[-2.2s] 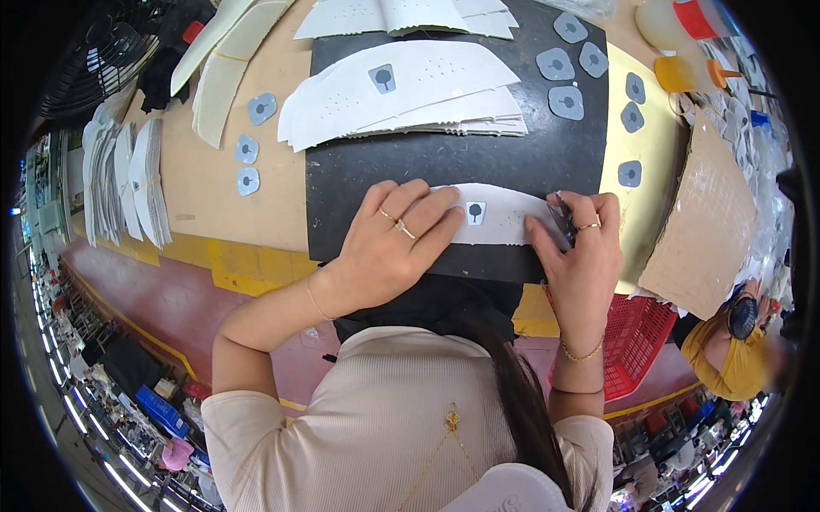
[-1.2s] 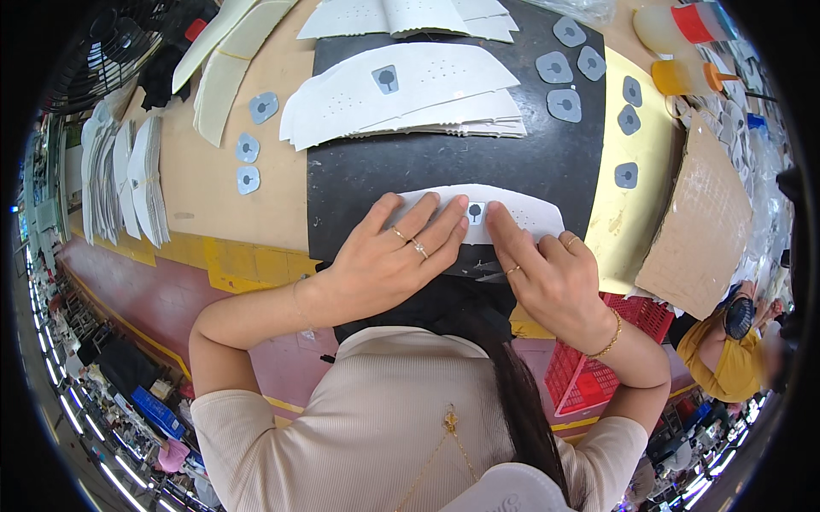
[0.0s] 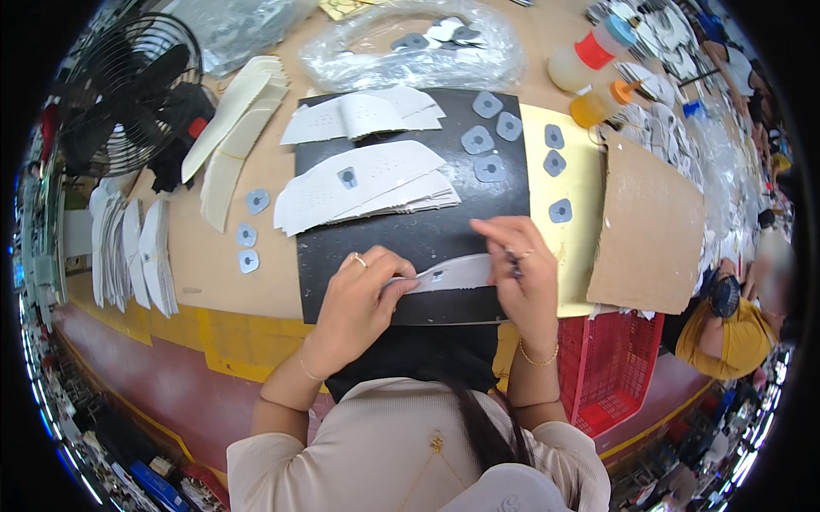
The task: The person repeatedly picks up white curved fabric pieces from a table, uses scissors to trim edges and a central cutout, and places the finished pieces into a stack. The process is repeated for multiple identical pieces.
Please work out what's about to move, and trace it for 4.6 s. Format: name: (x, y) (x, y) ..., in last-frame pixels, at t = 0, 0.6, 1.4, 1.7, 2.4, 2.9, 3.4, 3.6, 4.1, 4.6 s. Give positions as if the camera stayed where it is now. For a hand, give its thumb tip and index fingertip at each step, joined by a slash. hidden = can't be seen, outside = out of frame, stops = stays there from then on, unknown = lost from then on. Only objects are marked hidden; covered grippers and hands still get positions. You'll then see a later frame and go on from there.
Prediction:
white curved fabric piece: (442, 274) (348, 185) stops
white curved fabric piece: (369, 113) (374, 111) (451, 233) (465, 237) (418, 265) (417, 289) (422, 312) (423, 316) (427, 324) (428, 321)
small black thread scissors: (514, 264) (510, 279) (546, 275) (555, 310) (525, 346) (457, 301) (443, 315) (448, 317) (447, 322) (463, 312)
small gray patch with black mark: (437, 274) (347, 181) stops
left hand: (408, 281)/(401, 273) (361, 97)/(347, 98) (425, 281)/(410, 162) (408, 270)/(414, 254) (385, 281)/(427, 253) (421, 313)/(432, 291) (425, 331)/(431, 320) (428, 334)/(431, 324) (413, 340)/(407, 339) (428, 342)/(434, 326)
right hand: (496, 256)/(474, 222) (500, 254)/(482, 230) (513, 223)/(504, 205) (512, 245)/(516, 228) (479, 334)/(510, 297) (458, 315)/(469, 266) (452, 336)/(465, 290) (456, 336)/(469, 293) (454, 343)/(465, 300) (470, 318)/(481, 282)

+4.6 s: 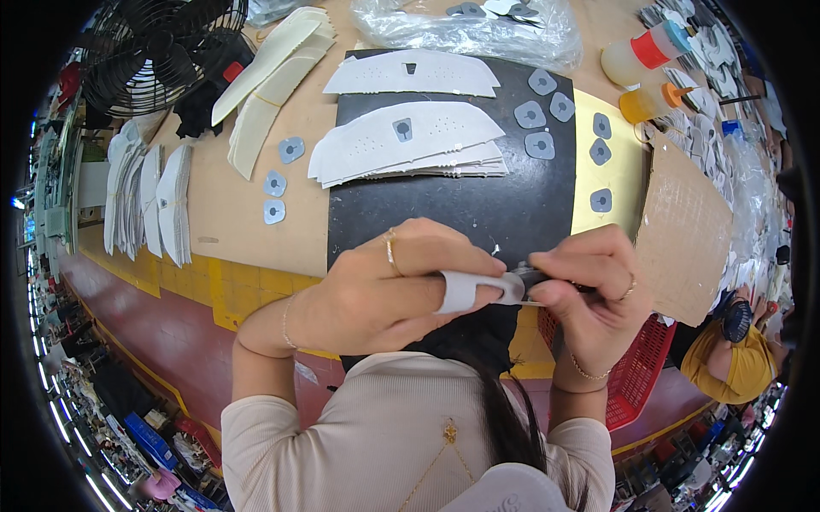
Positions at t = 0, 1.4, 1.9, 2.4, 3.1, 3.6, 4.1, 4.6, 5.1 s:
white curved fabric piece: (468, 291) (468, 266) (470, 270) (471, 321) (468, 328) (467, 332) (464, 336) (462, 339) (459, 251)
small black thread scissors: (533, 276) (506, 272) (506, 273) (517, 292) (503, 293) (505, 293) (505, 299) (502, 300) (528, 272)
left hand: (469, 312)/(479, 295) (478, 294)/(487, 266) (484, 297)/(491, 273) (466, 305)/(483, 324) (465, 318)/(478, 337) (474, 306)/(470, 339) (468, 305)/(466, 341) (466, 316)/(470, 343) (458, 264)/(474, 243)
right hand: (517, 290)/(536, 252) (495, 298)/(514, 257) (497, 297)/(513, 266) (501, 318)/(511, 255) (499, 313)/(509, 270) (501, 311)/(510, 269) (502, 315)/(512, 274) (504, 311)/(510, 274) (493, 285)/(529, 241)

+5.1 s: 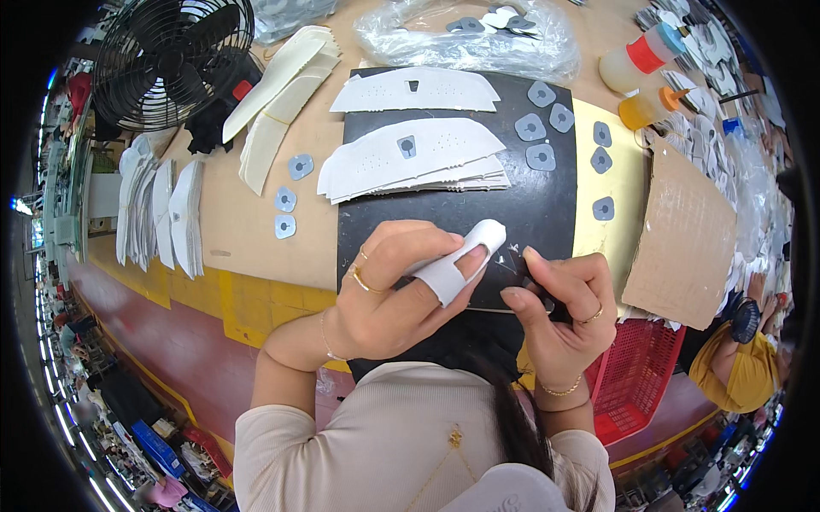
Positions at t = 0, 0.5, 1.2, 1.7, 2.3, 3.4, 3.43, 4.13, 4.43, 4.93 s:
white curved fabric piece: (461, 262) (468, 274) (472, 269) (474, 264) (475, 304) (472, 306) (471, 299) (477, 252) stops
small black thread scissors: (528, 282) (507, 271) (512, 272) (513, 308) (526, 306) (542, 304) (544, 300) (564, 251) stops
small gray patch with black mark: (530, 127) (530, 127) (530, 127) (530, 127) (533, 127) (478, 251) stops
left hand: (461, 275)/(475, 255) (463, 285)/(476, 264) (463, 278)/(459, 274) (465, 297)/(479, 282) (520, 137)/(530, 112) (440, 309)/(438, 290) (441, 299)/(439, 281) (445, 247)/(439, 227) stops
right hand: (495, 295)/(527, 251) (485, 291)/(513, 255) (498, 284)/(519, 261) (459, 303)/(491, 251) (510, 306)/(513, 294) (505, 308)/(504, 289) (506, 302)/(507, 283) (523, 254)/(534, 246) stops

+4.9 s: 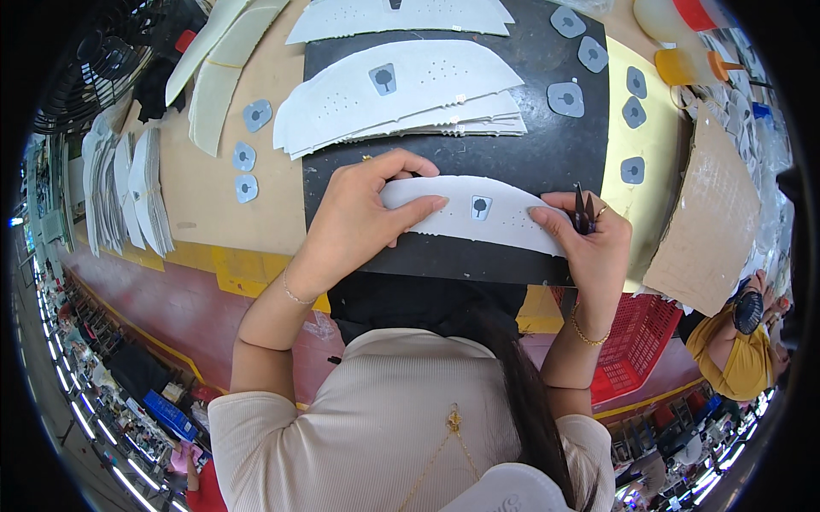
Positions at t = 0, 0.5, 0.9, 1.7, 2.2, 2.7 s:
small black thread scissors: (583, 212) (582, 211) (582, 211) (560, 216) (502, 260) (502, 260)
left hand: (440, 203)/(430, 177) (440, 202)/(429, 176) (439, 200)/(428, 178) (433, 203)/(428, 176) (433, 230)/(460, 205) (434, 249)/(465, 226)
right hand: (535, 211)/(548, 202) (534, 209)/(547, 200) (535, 210)/(547, 201) (541, 215)/(542, 189) (518, 240)/(499, 201) (522, 266)/(492, 224)

